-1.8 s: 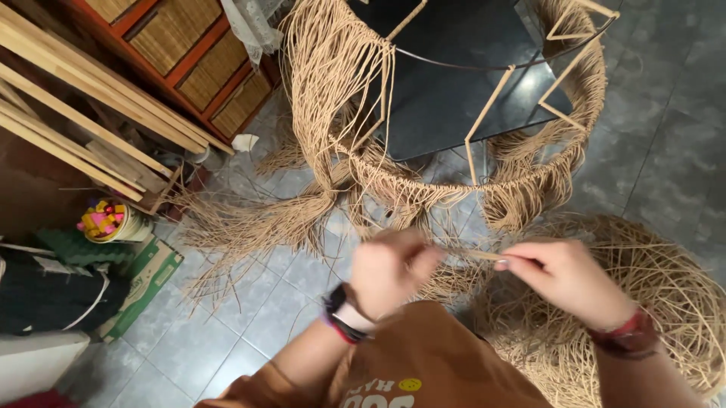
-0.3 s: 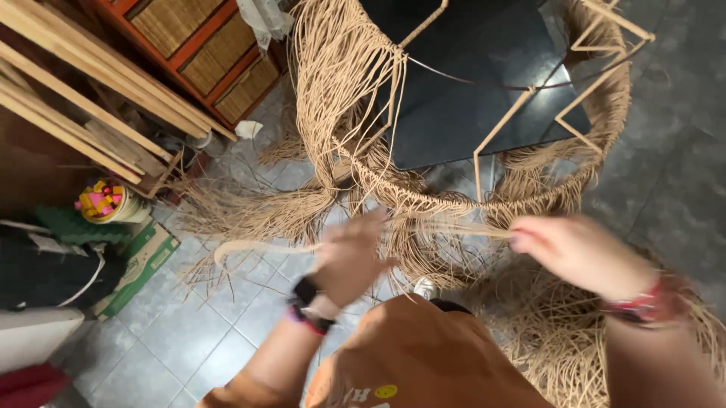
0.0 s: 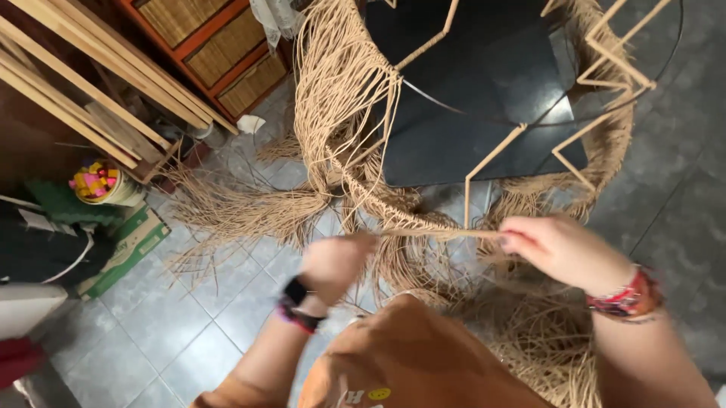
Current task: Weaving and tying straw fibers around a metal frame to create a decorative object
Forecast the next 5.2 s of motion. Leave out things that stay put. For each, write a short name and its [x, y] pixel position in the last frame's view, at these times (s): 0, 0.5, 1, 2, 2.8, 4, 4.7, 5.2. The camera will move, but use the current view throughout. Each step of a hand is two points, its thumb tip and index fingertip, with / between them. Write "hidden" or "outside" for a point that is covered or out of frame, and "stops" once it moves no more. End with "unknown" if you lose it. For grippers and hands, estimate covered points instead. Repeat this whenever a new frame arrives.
long tan straw strand: [431, 233] [434, 217] [447, 185] [452, 130] [437, 135] [446, 137] [445, 142] [452, 140]
left hand: [374, 238]/[367, 253] [391, 240]/[385, 231] [402, 178]/[411, 175] [409, 143]/[417, 135] [445, 178]/[446, 172] [436, 161]/[438, 177] [452, 211]/[454, 221] [453, 189]/[452, 205]
right hand: [506, 241]/[491, 229] [490, 217]/[478, 217] [502, 198]/[483, 187] [504, 127]/[488, 124] [462, 163]/[453, 153] [453, 153]/[454, 153] [457, 154]/[455, 155] [456, 160]/[454, 159]

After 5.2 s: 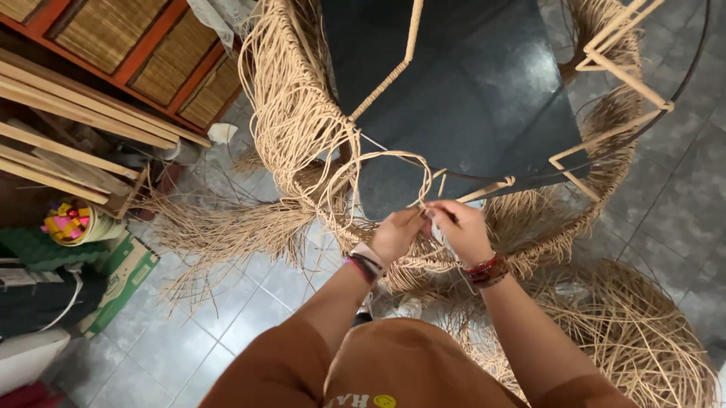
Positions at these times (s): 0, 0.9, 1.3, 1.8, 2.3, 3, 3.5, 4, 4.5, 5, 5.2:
long tan straw strand: [424, 187] [418, 183] [419, 183] [414, 182] [409, 182] [405, 182] [402, 185] [401, 186] [406, 186] [398, 181] [407, 180]
left hand: [431, 245]/[431, 263] [431, 265]/[435, 272] [433, 302]/[429, 308] [430, 247]/[438, 243] [425, 286]/[434, 276] [416, 256]/[423, 262] [415, 243]/[420, 249] [390, 172]/[383, 175] [362, 164]/[373, 161] [370, 204]/[386, 174] [408, 210]/[414, 180]
right hand: [431, 212]/[429, 209] [434, 213]/[428, 208] [436, 210]/[430, 207] [431, 212]/[426, 210] [428, 213]/[424, 210] [417, 213]/[413, 209] [414, 212]/[409, 208] [414, 210]/[406, 206] [417, 205]/[410, 199] [398, 204]/[389, 205] [407, 207]/[398, 206]

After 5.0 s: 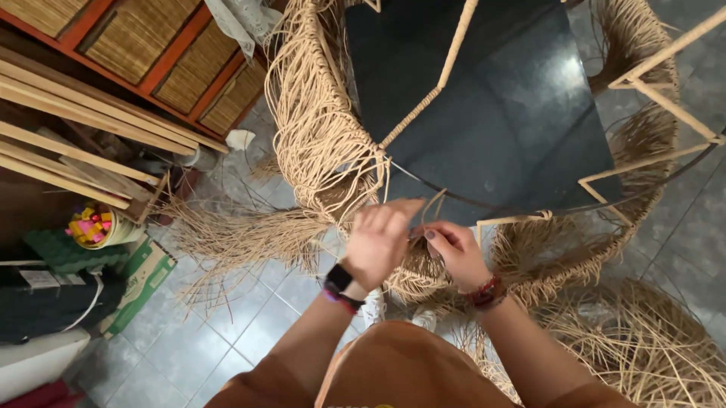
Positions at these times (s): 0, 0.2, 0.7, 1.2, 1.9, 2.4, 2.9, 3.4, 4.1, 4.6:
long tan straw strand: [431, 209] [441, 208] [451, 209] [447, 196] [439, 213] [388, 193] [322, 187] hidden hidden hidden
left hand: [402, 232]/[420, 202] [443, 240]/[450, 211] [455, 183]/[443, 184] [459, 147]/[445, 154] [425, 232]/[427, 250] [376, 228]/[390, 209] [291, 225]/[268, 198] [486, 313]/[497, 306] outside outside
right hand: [429, 231]/[420, 232] [439, 235]/[429, 233] [457, 234]/[444, 236] [452, 248]/[439, 253] [453, 231]/[460, 217] [406, 183]/[415, 177] [394, 165]/[397, 163] [491, 329]/[505, 300] outside outside

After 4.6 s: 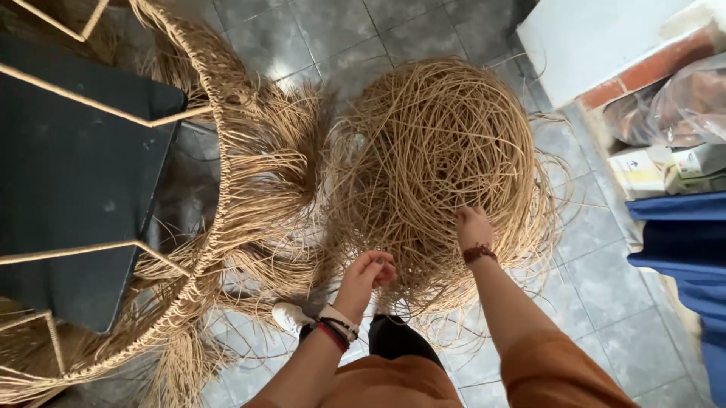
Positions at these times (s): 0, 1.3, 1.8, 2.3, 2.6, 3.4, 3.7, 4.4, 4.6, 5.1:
long tan straw strand: [463, 207] [456, 393] [448, 407] outside outside [400, 339] [407, 371] outside [466, 375] [457, 390]
left hand: [381, 264]/[392, 259] [460, 316]/[478, 323] [467, 327]/[492, 334] [438, 350]/[467, 351] [439, 406]/outside [440, 393]/outside outside [470, 311]/[483, 316] [457, 331]/[476, 325] [445, 315]/[465, 313]
right hand: [457, 219]/[455, 218] outside outside outside outside/[449, 402] [465, 405]/[442, 377] [441, 343]/[442, 336] outside outside/[450, 398] outside

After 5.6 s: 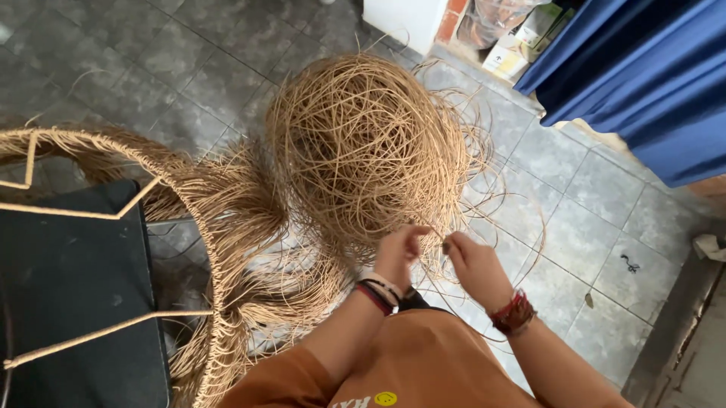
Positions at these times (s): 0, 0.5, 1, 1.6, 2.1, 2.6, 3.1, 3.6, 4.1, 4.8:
long tan straw strand: [437, 236] [414, 259] [414, 216] [437, 233] [429, 236] [400, 208] [343, 223] [369, 222] [350, 228] [282, 285]
left hand: [415, 225]/[423, 231] [405, 216]/[418, 223] [419, 215]/[430, 220] [421, 197]/[437, 198] [410, 197]/[423, 204] [437, 231]/[442, 239] [379, 265]/[382, 273] [352, 211]/[364, 205] [363, 275]/[381, 284] [363, 306]/[339, 296]
right hand: [450, 249]/[446, 250] [463, 253]/[449, 255] [420, 225]/[426, 229] [455, 250]/[453, 248] [448, 251]/[447, 260] [412, 207]/[399, 200] [359, 207]/[346, 218] [388, 233]/[395, 244] [332, 173]/[328, 173] [285, 280]/[308, 290]

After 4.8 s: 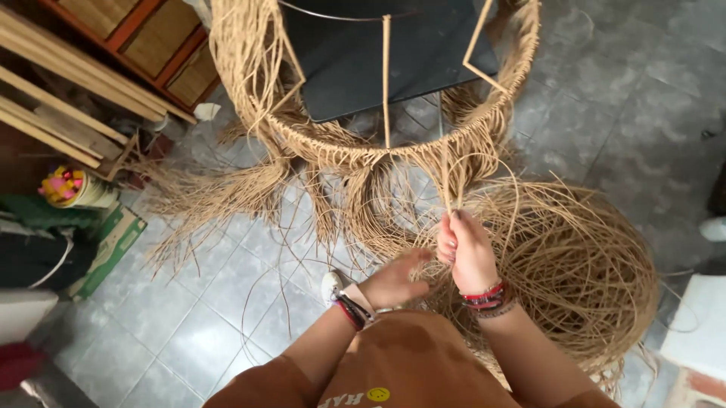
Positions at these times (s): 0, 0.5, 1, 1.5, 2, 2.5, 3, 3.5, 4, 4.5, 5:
long tan straw strand: [451, 206] [391, 228] [380, 229] [302, 220] [284, 208] [249, 191] [256, 165] [294, 124] [307, 117] [297, 106] [326, 111]
left hand: [428, 283]/[430, 259] [379, 202]/[402, 193] [348, 190]/[370, 203] [337, 233]/[339, 185] [277, 215]/[257, 171] [239, 206]/[219, 146] [254, 197]/[223, 131] [290, 153]/[264, 104] [296, 139]/[269, 111] [244, 126]/[246, 119] [308, 128]/[307, 130]
right hand: [456, 208]/[447, 231] [405, 255]/[395, 274] [413, 252]/[400, 269] [364, 223]/[365, 227] [313, 207]/[316, 210] [287, 191]/[292, 195] [287, 162]/[289, 164] [324, 117]/[320, 118] [341, 104]/[335, 108] [363, 94]/[349, 94] [344, 94]/[335, 99]

